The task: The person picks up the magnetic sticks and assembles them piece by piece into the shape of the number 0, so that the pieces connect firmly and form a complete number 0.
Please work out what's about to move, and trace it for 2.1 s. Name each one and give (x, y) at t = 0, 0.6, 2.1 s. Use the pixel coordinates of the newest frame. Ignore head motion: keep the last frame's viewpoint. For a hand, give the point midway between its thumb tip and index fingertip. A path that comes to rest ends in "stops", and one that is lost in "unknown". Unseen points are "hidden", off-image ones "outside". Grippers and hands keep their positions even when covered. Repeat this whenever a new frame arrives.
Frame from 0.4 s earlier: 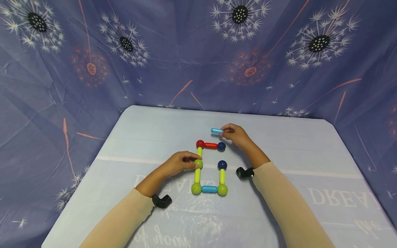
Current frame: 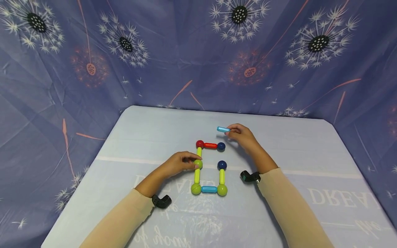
light blue magnetic stick: (223, 130) (226, 139) (221, 156)
right hand: (227, 131) (228, 134) (221, 146)

